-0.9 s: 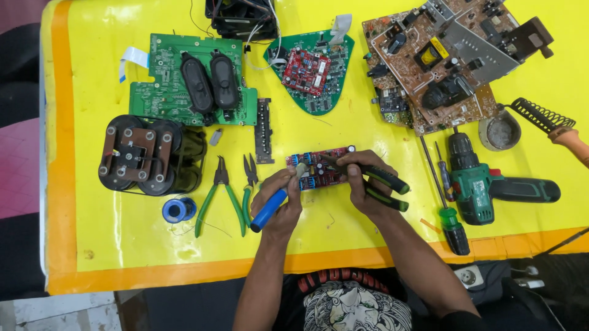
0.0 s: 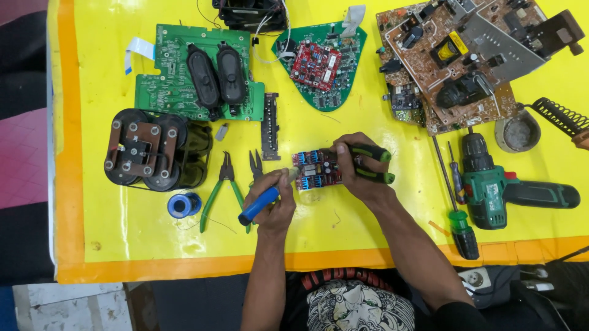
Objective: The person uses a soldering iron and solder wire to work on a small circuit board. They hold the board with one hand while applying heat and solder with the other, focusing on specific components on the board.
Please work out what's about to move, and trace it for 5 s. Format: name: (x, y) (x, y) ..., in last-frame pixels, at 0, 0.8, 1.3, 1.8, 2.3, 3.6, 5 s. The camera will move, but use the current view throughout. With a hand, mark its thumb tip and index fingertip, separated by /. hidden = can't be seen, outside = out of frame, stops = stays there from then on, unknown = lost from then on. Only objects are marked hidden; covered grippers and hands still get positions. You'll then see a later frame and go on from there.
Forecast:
blue-handled soldering tool: (261, 203) (264, 195) (268, 194) (268, 195) (267, 195) (256, 188) (259, 190)
black and green handled pliers: (363, 162) (351, 181) (338, 172) (332, 162) (313, 145) (330, 178) (395, 183)
left hand: (288, 179)/(280, 178) (287, 172)/(279, 171) (290, 171)/(283, 171) (290, 172)/(281, 171) (291, 171)/(283, 172) (279, 166)/(273, 168) (287, 176)/(280, 172)
right hand: (339, 141)/(333, 144) (324, 164)/(317, 165) (315, 154)/(309, 158) (308, 145)/(304, 151) (290, 135)/(297, 142) (300, 163)/(293, 170) (373, 168)/(365, 169)

